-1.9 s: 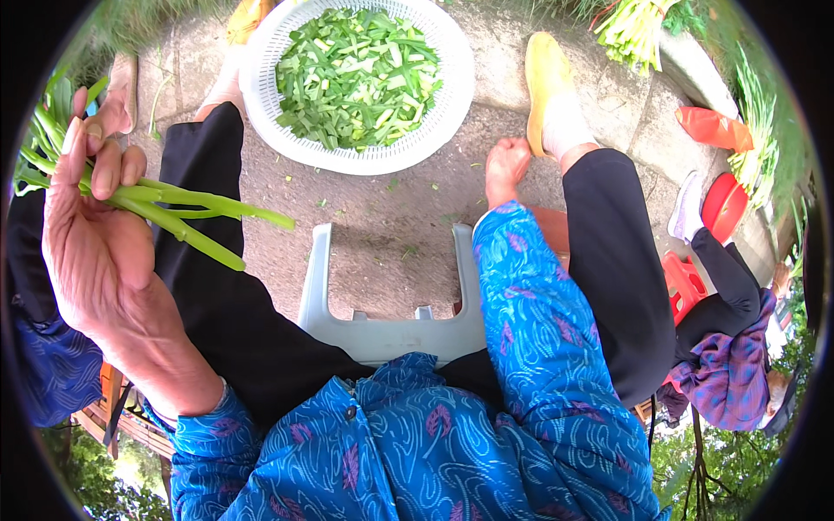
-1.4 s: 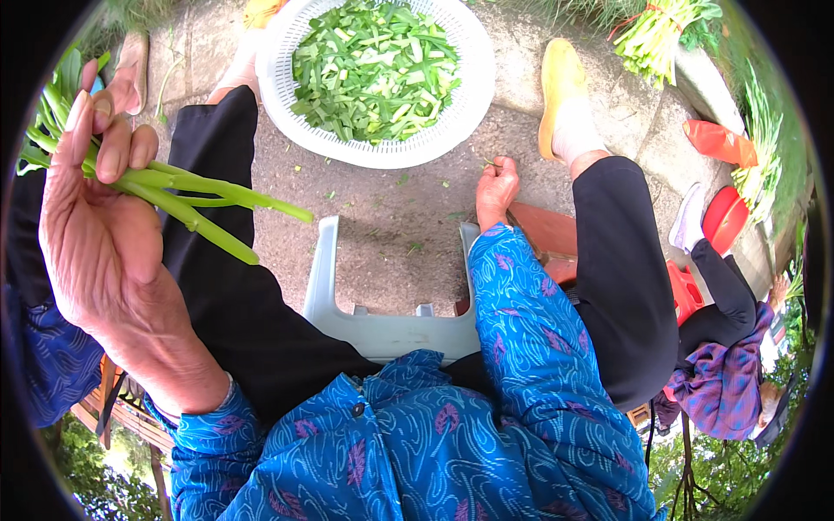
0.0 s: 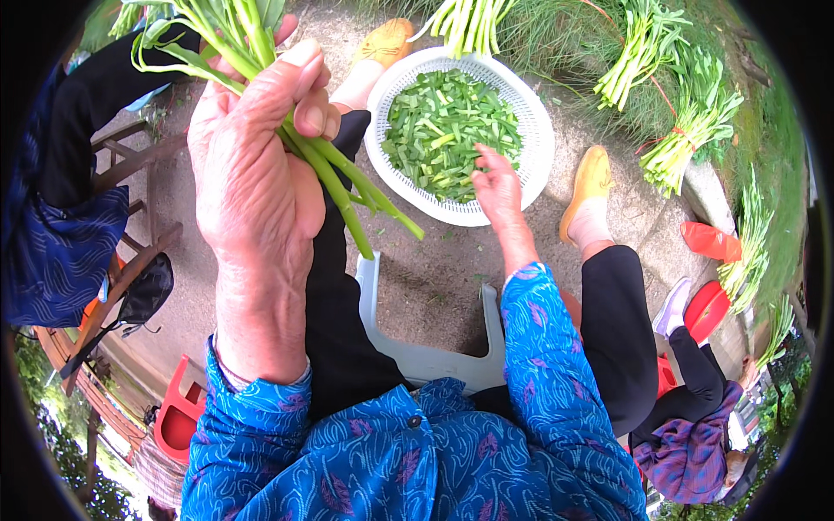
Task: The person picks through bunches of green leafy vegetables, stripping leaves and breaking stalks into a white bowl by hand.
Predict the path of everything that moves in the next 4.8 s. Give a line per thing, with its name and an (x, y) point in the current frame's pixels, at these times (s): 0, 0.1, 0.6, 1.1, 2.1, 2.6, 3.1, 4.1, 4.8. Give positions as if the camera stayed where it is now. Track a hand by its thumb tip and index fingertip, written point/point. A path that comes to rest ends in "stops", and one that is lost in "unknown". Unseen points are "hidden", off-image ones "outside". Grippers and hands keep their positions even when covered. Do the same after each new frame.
bunch of green leafy stalks: (276, 98) (275, 102) (298, 103) (315, 95) (333, 95) (342, 97) (340, 96) (450, 291) (338, 442)
white plastic colander bowl: (459, 137) (459, 137) (476, 169) (464, 182) stops
single thin green stalk: hidden hidden hidden (542, 96) (542, 96) (542, 96) (565, 110) outside (585, 511)
left hand: (299, 56)/(294, 22) (296, 54)/(292, 25) (314, 44)/(325, 17) (345, 51)/(351, 22) (375, 76)/(367, 43) (393, 97)/(378, 65) (397, 84)/(386, 49) (499, 348)/(482, 314) (402, 449)/(391, 434)
right hand: (476, 175)/(480, 150) (516, 177)/(535, 156) (535, 228)/(549, 207) (530, 227)/(541, 213) (545, 180)/(546, 179) (545, 105)/(542, 90) (559, 120)/(561, 112) (583, 294)/(594, 263) (613, 252)/(608, 227)

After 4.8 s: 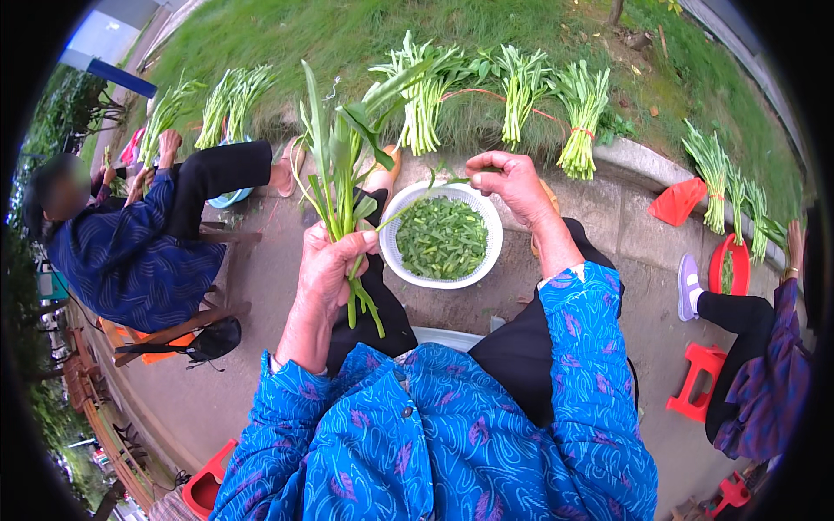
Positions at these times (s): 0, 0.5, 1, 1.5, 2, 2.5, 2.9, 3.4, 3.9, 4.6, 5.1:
bunch of green leafy stalks: (343, 208) (343, 229) (343, 231) (338, 241) (352, 242) (367, 240) (378, 236) (381, 238) (362, 229) (340, 239) (331, 246)
single thin green stalk: (430, 188) (405, 247) (378, 263) hidden hidden hidden hidden hidden hidden hidden hidden
left hand: (370, 235)/(367, 232) (371, 254)/(365, 251) (376, 261)/(373, 255) (356, 283)/(358, 275) (354, 291)/(357, 267) (364, 291)/(367, 267) (374, 279)/(375, 260) (377, 281)/(376, 266) (366, 271)/(368, 257) (363, 272)/(362, 260) (356, 282)/(353, 274)
right hand: (477, 176)/(469, 168) (506, 187)/(495, 180) (451, 242)/(440, 238) (482, 216)/(471, 204) (497, 136)/(483, 110) (443, 137)/(444, 129) (509, 115)/(510, 134) (459, 149)/(456, 141) (472, 229)/(473, 233) (416, 208)/(416, 189) (519, 133)/(507, 133)

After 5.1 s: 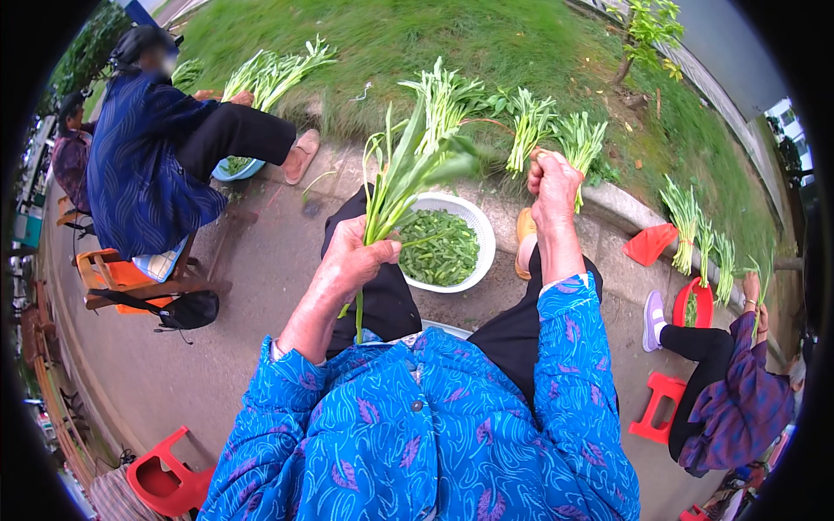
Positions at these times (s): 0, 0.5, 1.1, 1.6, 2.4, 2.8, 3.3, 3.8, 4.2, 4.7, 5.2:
bunch of green leafy stalks: (384, 208) (366, 205) (365, 212) (347, 213) (349, 199) (347, 194) (350, 194) (311, 163) (337, 182) (352, 194) (378, 195)
left hand: (401, 244)/(398, 237) (389, 233)/(384, 228) (387, 228)/(387, 228) (368, 223)/(374, 221) (370, 225)/(374, 220) (378, 208)/(376, 202) (370, 203)/(371, 198) (307, 139)/(326, 134) (342, 171)/(352, 165) (369, 195)/(363, 183) (388, 219)/(389, 185)
right hand: (541, 154)/(532, 153) (468, 248)/(469, 242) (474, 214)/(466, 185) (468, 221)/(457, 219) (481, 214)/(478, 219) (450, 247)/(451, 221) (441, 190)/(426, 193) (405, 214)/(392, 220) (393, 238)/(382, 243) (386, 254)/(377, 264) (407, 247)/(391, 250)

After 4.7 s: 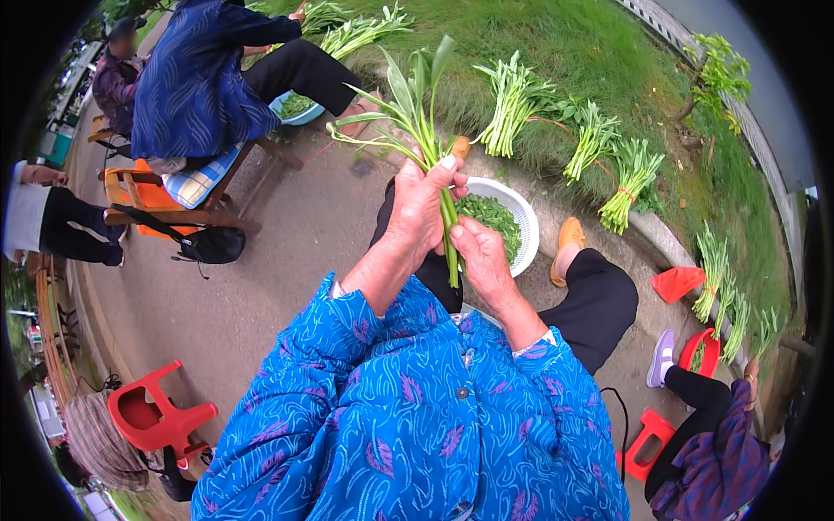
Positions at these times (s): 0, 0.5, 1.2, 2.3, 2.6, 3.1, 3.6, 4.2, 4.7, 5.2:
bunch of green leafy stalks: (434, 156) (463, 163) (457, 166) (446, 180) (444, 184) (427, 192) (433, 196) (462, 203) (461, 199) (438, 203)
left hand: (454, 161)/(446, 148) (472, 189)/(472, 157) (465, 195)/(466, 190) (452, 214)/(450, 209) (445, 221)/(444, 218) (421, 245)/(424, 240) (425, 251)/(428, 245) (452, 250)/(456, 246) (448, 237)/(453, 234) (424, 237)/(428, 237)
right hand: (455, 224)/(440, 232) (479, 222)/(458, 222) (495, 203)/(502, 184) (523, 185)/(516, 179) (524, 190)/(523, 185) (552, 199)/(552, 192) (569, 152)/(558, 132) (575, 147)/(568, 148) (590, 163)/(581, 160) (579, 172)/(565, 165)

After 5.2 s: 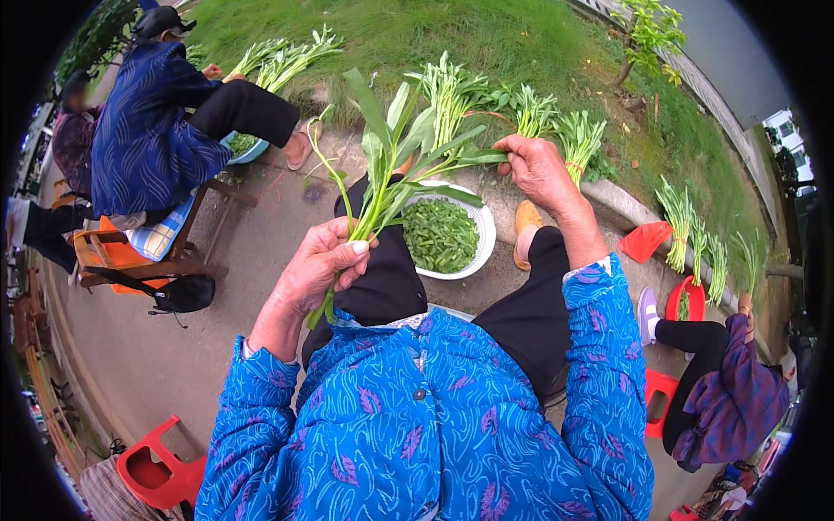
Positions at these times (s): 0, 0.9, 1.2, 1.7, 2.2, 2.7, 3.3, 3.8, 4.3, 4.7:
bunch of green leafy stalks: (374, 211) (335, 194) (396, 185) (385, 182) (392, 183) (409, 185) (422, 185) (432, 190) (408, 185) (386, 177)
left hand: (367, 246)/(372, 245) (361, 224)/(363, 208) (415, 211)/(408, 200) (407, 209)/(403, 207) (413, 216)/(409, 212) (430, 215)/(422, 208) (439, 220)/(434, 215) (445, 225)/(446, 217) (428, 211)/(427, 193) (397, 212)/(407, 200)
right hand: (509, 153)/(495, 149) (465, 206)/(458, 198) (436, 214)/(423, 208) (440, 212)/(431, 211) (422, 222)/(418, 218) (442, 217)/(432, 213) (445, 223)/(443, 215) (453, 213)/(445, 215) (471, 208)/(467, 206) (465, 223)/(463, 216)

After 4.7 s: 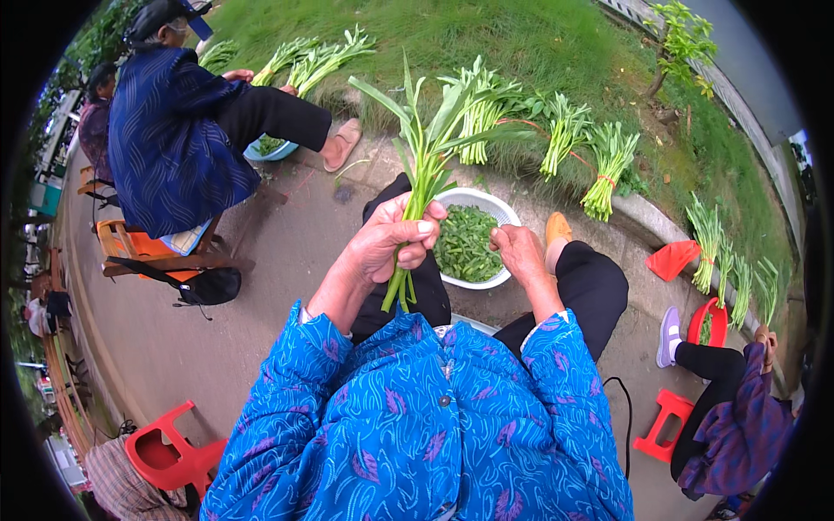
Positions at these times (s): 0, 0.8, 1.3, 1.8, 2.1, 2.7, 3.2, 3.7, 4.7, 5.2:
bunch of green leafy stalks: (421, 189) (429, 210) (413, 202) (398, 188) (399, 179) (371, 175) (357, 183) (355, 183) (411, 214) (474, 255)
left hand: (430, 226)/(441, 213) (427, 261)/(442, 249) (406, 253)/(423, 244) (393, 225)/(414, 218) (404, 208)/(418, 199) (374, 201)/(394, 194) (355, 217)/(383, 206) (352, 212)/(380, 197) (411, 263)/(416, 253) (444, 301)/(453, 287)
right hand: (498, 236)/(496, 228) (530, 179)/(522, 165) (474, 201)/(460, 179) (475, 202)/(465, 205) (491, 201)/(474, 197) (504, 217)/(503, 206) (529, 194)/(524, 187) (487, 219)/(470, 196) (520, 213)/(530, 194) (528, 107)/(486, 86)

